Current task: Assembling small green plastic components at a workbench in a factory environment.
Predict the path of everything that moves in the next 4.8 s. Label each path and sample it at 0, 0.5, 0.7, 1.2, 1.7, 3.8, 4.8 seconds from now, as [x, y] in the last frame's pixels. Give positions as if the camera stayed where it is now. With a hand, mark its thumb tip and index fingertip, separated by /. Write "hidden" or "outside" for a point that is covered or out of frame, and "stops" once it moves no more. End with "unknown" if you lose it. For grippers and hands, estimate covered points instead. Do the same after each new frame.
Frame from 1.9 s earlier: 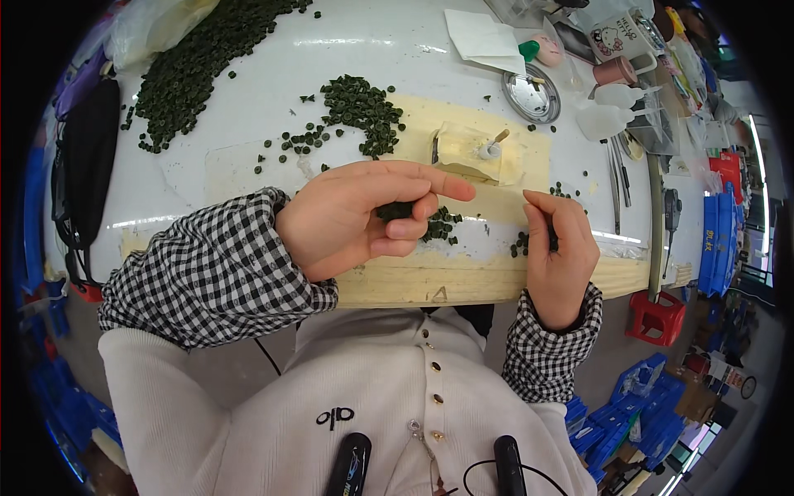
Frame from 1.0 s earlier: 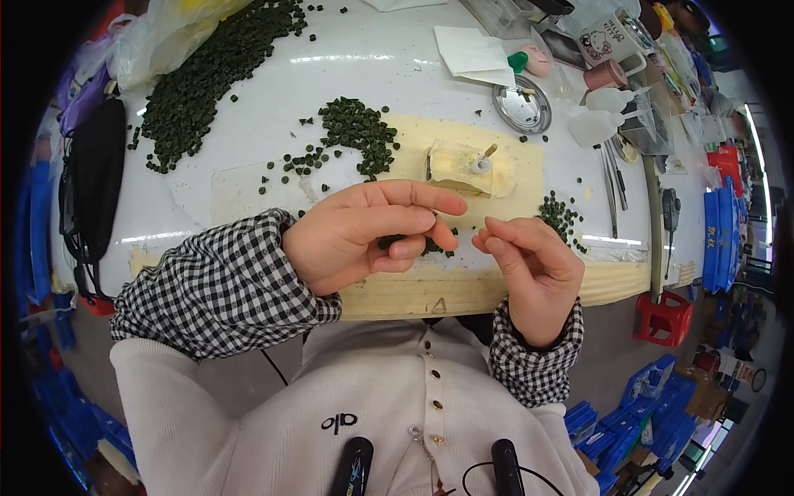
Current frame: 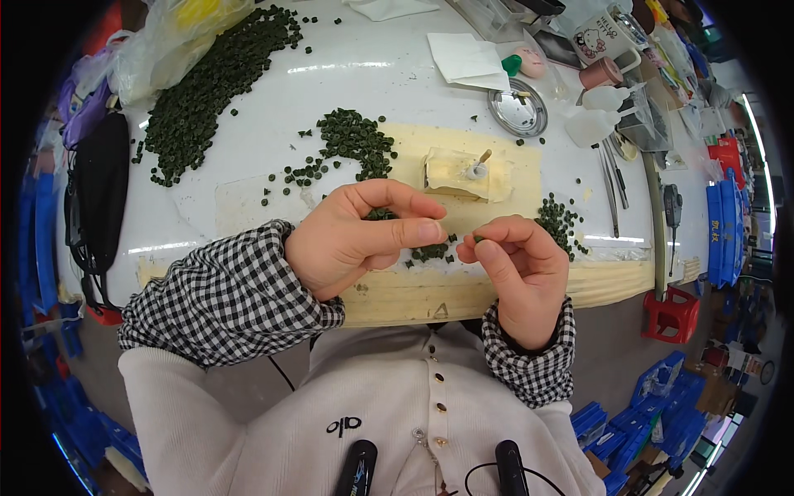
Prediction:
small green plastic cap: [479, 238] [471, 230] [465, 229] [451, 224] [433, 219] [443, 218] [438, 224]
left hand: [424, 229]/[435, 214] [420, 213]/[443, 210] [422, 213]/[442, 226] [426, 216]/[433, 234] [423, 199]/[427, 222] [425, 204]/[445, 228] [423, 211]/[428, 222]
right hand: [480, 250]/[477, 233] [470, 246]/[471, 226] [467, 240]/[470, 224] [455, 236]/[461, 219] [447, 244]/[446, 211] unknown

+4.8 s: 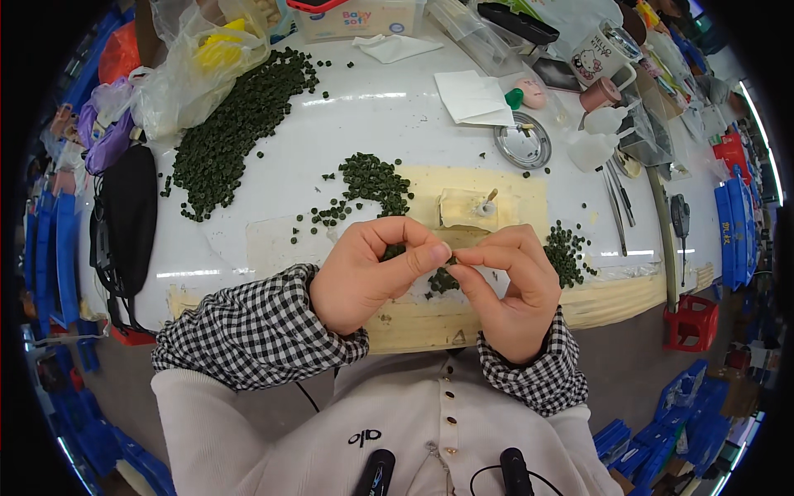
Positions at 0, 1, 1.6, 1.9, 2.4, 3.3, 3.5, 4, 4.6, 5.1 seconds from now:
glue needle with wooden handle: [491, 197] [491, 197] [527, 219] [493, 236] [490, 239] [486, 198] stops
handful of dark green plastic parts: [392, 252] [376, 256] [377, 256] [378, 259] [378, 260] [376, 257] [375, 260] [393, 267] [389, 272] [414, 276]
left hand: [438, 248]/[443, 258] [432, 260]/[441, 243] [433, 260]/[441, 242] [435, 263]/[448, 242] [431, 264]/[440, 250] [433, 260]/[442, 242] [431, 261]/[441, 246] [432, 282]/[432, 273] [424, 233]/[444, 232] [434, 250]/[469, 257]
right hand: [459, 270]/[467, 255] [496, 239]/[502, 214] [529, 214]/[536, 206] [510, 229]/[500, 220] [509, 232]/[502, 224] [476, 273]/[472, 243] [466, 279]/[462, 247] [571, 226]/[576, 220] [558, 225]/[561, 226] [571, 222]/[576, 221]

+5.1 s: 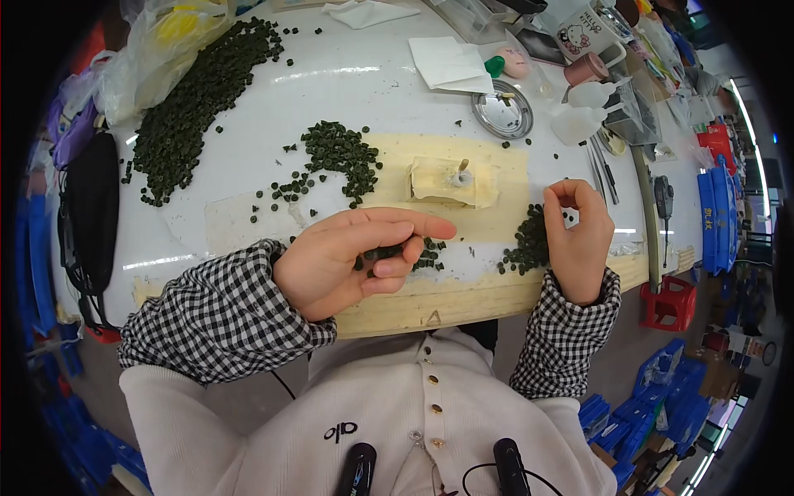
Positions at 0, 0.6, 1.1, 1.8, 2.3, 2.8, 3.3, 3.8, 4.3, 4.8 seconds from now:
handful of dark green plastic parts: [382, 253] [358, 270] hidden hidden [373, 226] [367, 225] [366, 230] [368, 232] [344, 225] [341, 237]
small green plastic cap: hidden hidden hidden hidden [465, 238] [454, 235] [437, 241] [433, 251] [429, 226] [422, 230]
small green plastic base: hidden hidden hidden [421, 231] [427, 232] [427, 231] [433, 239] [432, 248] [428, 226] [421, 229]
left hand: [404, 224]/[443, 231] [404, 235]/[440, 232] [406, 228]/[427, 236] [401, 233]/[423, 224] [403, 236]/[422, 220] [406, 239]/[417, 222] [414, 253]/[416, 234] [419, 257]/[421, 242] [408, 245]/[412, 225] [405, 245]/[411, 226]
right hand: [552, 196]/[558, 194] [562, 160]/[563, 157] [551, 160]/[552, 159] [509, 229]/[510, 208] [466, 252]/[466, 228] [453, 250]/[456, 226] [441, 257]/[440, 235] [441, 262]/[440, 241] [440, 257]/[437, 226] [436, 258]/[429, 226]

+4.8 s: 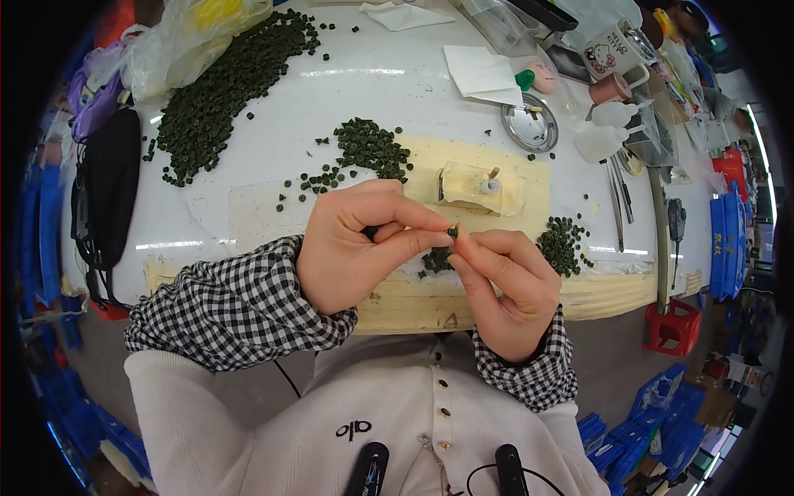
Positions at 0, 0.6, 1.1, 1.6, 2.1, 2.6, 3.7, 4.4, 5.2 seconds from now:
glue needle with wooden handle: [494, 174] [494, 174] [494, 174] [535, 177] [494, 224] [497, 223] [497, 174] stops
handful of dark green plastic parts: [371, 232] [369, 227] [368, 225] [368, 224] [372, 226] [371, 226] [368, 216] [371, 213] [395, 243]
small green plastic cap: [454, 232] [457, 228] [456, 226] [454, 226] [457, 231] [456, 231] [450, 211] [448, 213] hidden
small green plastic base: [450, 232] [453, 228] [452, 226] [451, 226] [453, 231] [453, 231] [447, 211] [446, 213] hidden
left hand: [433, 246]/[441, 227] [434, 243]/[442, 224] [433, 242]/[440, 220] [434, 243]/[440, 222] [437, 248]/[443, 225] [438, 248]/[444, 226] [431, 222]/[440, 205] [429, 228]/[436, 212] [426, 214]/[449, 219]
right hand: [461, 261]/[460, 229] [466, 259]/[465, 226] [505, 216]/[514, 187] [535, 181]/[546, 177] [497, 216]/[498, 209] [505, 212]/[506, 204] [467, 247]/[459, 212] [481, 239]/[482, 209] [572, 214]/[577, 213]

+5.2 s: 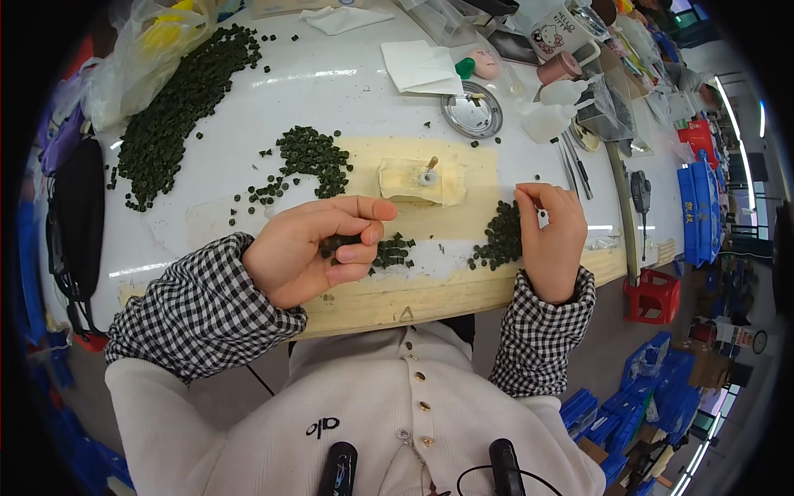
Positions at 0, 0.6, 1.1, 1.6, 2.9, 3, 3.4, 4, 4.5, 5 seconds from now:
handful of dark green plastic parts: [340, 244] [350, 271] hidden hidden [339, 228] [339, 229] [339, 232] [327, 238] [331, 241] [319, 232]
small green plastic cap: hidden hidden hidden hidden [409, 228] [408, 228] [406, 243] [404, 248] [403, 253] [397, 231]
small green plastic base: hidden hidden hidden [393, 233] [403, 230] [402, 231] [402, 244] [400, 248] [399, 253] [394, 231]
left hand: [367, 213]/[391, 215] [385, 241]/[418, 249] [378, 236]/[406, 238] [375, 232]/[404, 227] [384, 241]/[393, 226] [383, 242]/[393, 226] [387, 249]/[393, 234] [383, 257]/[390, 245] [386, 260]/[391, 252] [378, 244]/[386, 226]
right hand: [523, 195]/[528, 194] [507, 200]/[515, 202] [509, 204]/[514, 201] [517, 205]/[524, 204] [419, 255]/[410, 226] [414, 258]/[409, 228] [411, 270]/[406, 239] [411, 263]/[414, 244] [408, 263]/[413, 245] [408, 265]/[405, 234]

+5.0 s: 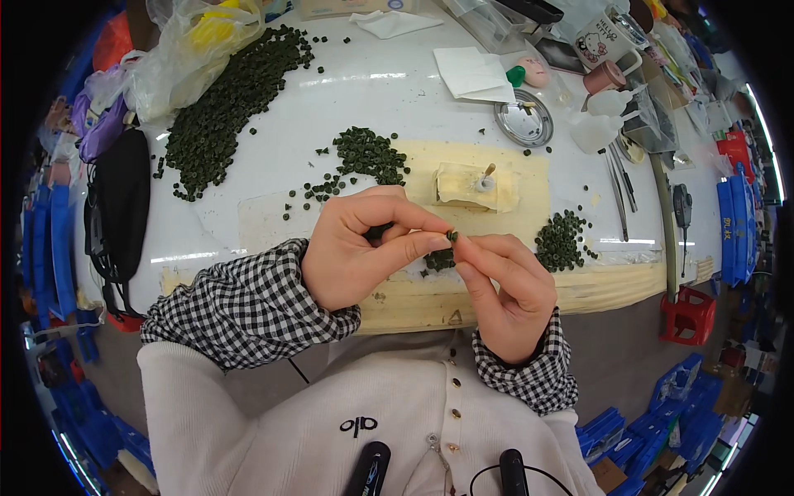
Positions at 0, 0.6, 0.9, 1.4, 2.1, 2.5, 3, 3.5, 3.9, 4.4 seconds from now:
glue needle with wooden handle: [489, 171] [489, 171] [489, 171] [489, 171] [521, 213] [487, 219] [484, 220] [499, 173] [496, 190] [496, 190]
small green plastic cap: [453, 236] [454, 236] [451, 241] [450, 235] [451, 231] [453, 240] [455, 240] [451, 230] stops
right hand: [461, 269]/[460, 239] [461, 266]/[460, 236] [462, 268]/[458, 239] [486, 245]/[489, 214] [532, 207]/[540, 197] [492, 213]/[493, 206] [494, 211]/[494, 205] [512, 172]/[521, 163] [479, 251]/[474, 214] [466, 256]/[452, 222]

